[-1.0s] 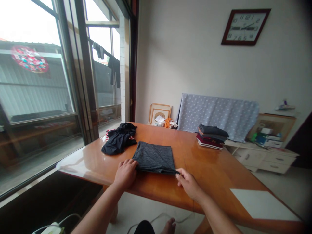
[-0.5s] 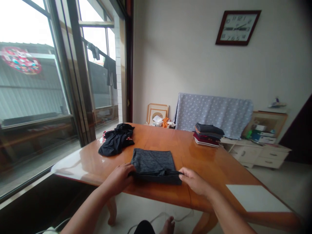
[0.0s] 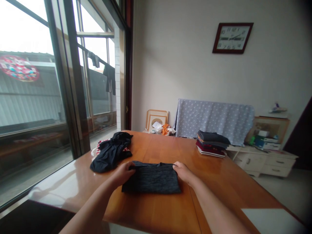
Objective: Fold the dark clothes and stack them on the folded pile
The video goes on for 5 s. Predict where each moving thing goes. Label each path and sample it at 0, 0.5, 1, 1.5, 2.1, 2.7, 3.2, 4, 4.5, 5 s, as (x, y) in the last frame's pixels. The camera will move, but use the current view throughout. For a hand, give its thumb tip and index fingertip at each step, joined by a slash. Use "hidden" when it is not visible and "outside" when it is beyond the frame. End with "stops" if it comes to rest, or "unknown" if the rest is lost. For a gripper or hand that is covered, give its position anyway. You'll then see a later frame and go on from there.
dark gray heathered garment: (152, 178) (153, 176) (154, 175) (158, 175) (156, 174) (150, 176) (149, 175) (150, 176) stops
left hand: (135, 171)/(136, 168) (138, 168)/(138, 165) (140, 163)/(138, 162) (151, 166)/(151, 164) (155, 173)/(153, 165) (134, 165)/(132, 164) (134, 171)/(131, 173) (139, 166)/(135, 165) (139, 162)/(136, 161) (149, 167)/(148, 163)
right hand: (173, 165)/(172, 169) (173, 166)/(173, 169) (173, 164)/(172, 168) (178, 161)/(176, 160) (163, 173)/(163, 164) (165, 167)/(164, 162) (157, 159)/(155, 159) (163, 159)/(162, 159) (163, 160)/(162, 159) (157, 168)/(157, 163)

